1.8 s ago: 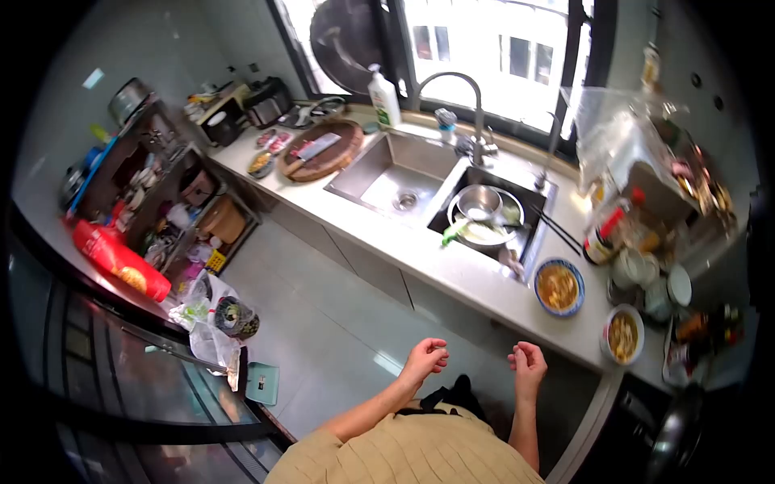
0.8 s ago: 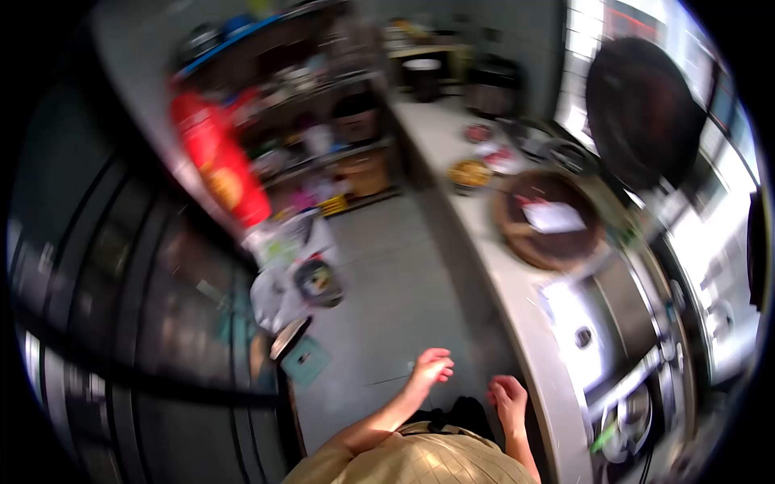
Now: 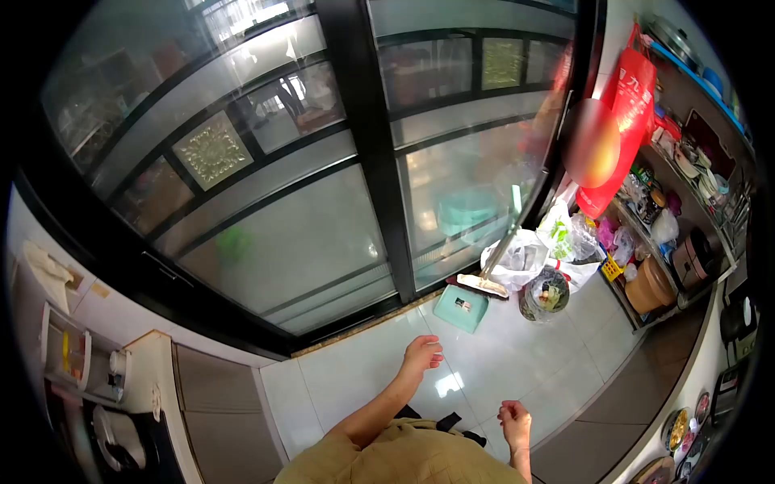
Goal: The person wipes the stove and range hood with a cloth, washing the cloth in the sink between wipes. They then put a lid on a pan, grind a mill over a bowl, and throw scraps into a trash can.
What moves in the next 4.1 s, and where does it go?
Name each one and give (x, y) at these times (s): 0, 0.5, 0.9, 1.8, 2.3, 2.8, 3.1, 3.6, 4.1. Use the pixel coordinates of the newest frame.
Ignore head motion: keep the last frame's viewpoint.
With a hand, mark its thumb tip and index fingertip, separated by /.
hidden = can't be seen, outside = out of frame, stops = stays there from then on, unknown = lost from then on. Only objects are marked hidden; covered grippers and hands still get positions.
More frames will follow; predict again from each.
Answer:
blue patterned bowl of soup: (676, 428) (676, 428) (676, 428) (676, 428) (676, 430) (684, 416) (697, 389) (714, 365) (710, 374)
left hand: (439, 346)/(436, 339) (350, 300)/(348, 294) (481, 354)/(483, 349) (653, 442)/(653, 435) (690, 409)/(681, 412) (698, 396)/(688, 401) (708, 371)/(699, 375) (720, 349)/(711, 355) unknown
right hand: (504, 408)/(503, 405) (438, 384)/(444, 378) (482, 423)/(489, 419) outside (675, 452)/(664, 457) (687, 433)/(677, 438) (701, 404)/(691, 410) (721, 366)/(714, 378) (719, 387)/(718, 385)

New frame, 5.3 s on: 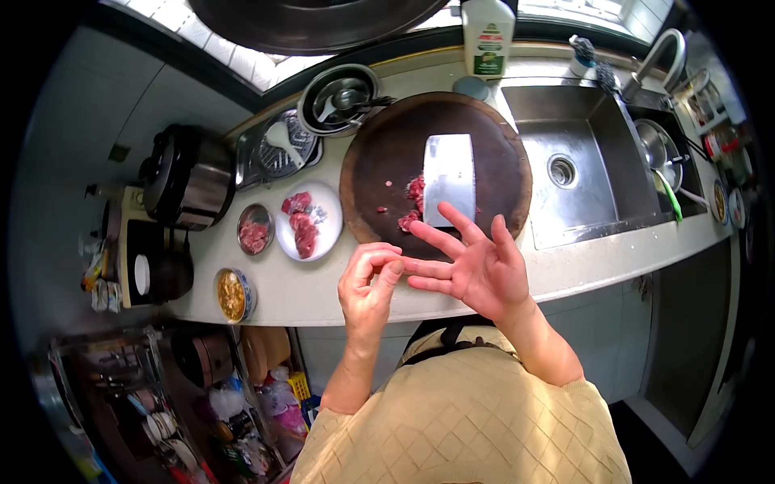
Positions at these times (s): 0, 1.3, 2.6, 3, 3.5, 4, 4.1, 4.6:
left hand: (401, 263)/(400, 260) (641, 173)/(645, 167) (605, 145)/(605, 150) (582, 291)/(582, 287) (417, 467)/(417, 463) (352, 483)/(353, 480) (345, 480)/(345, 477) (362, 466)/(365, 464)
right hand: (503, 213)/(442, 204) (677, 150)/(646, 140) (624, 184)/(619, 189) (579, 270)/(579, 270) (435, 458)/(440, 456) (368, 462)/(371, 463) (360, 460)/(363, 462) (374, 423)/(378, 423)

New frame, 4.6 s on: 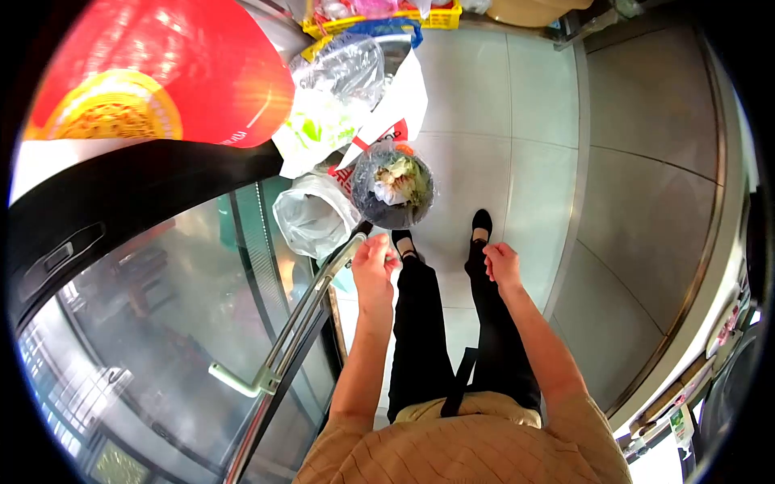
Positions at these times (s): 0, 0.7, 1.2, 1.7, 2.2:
left hand: (384, 238)/(384, 239) (387, 188)/(387, 191) (393, 183)/(395, 184) (395, 176)/(402, 178) (388, 183)/(399, 185)
right hand: (485, 247)/(483, 252) (399, 177)/(400, 171) (400, 176)/(398, 169) (404, 183)/(407, 177) (400, 190)/(401, 180)

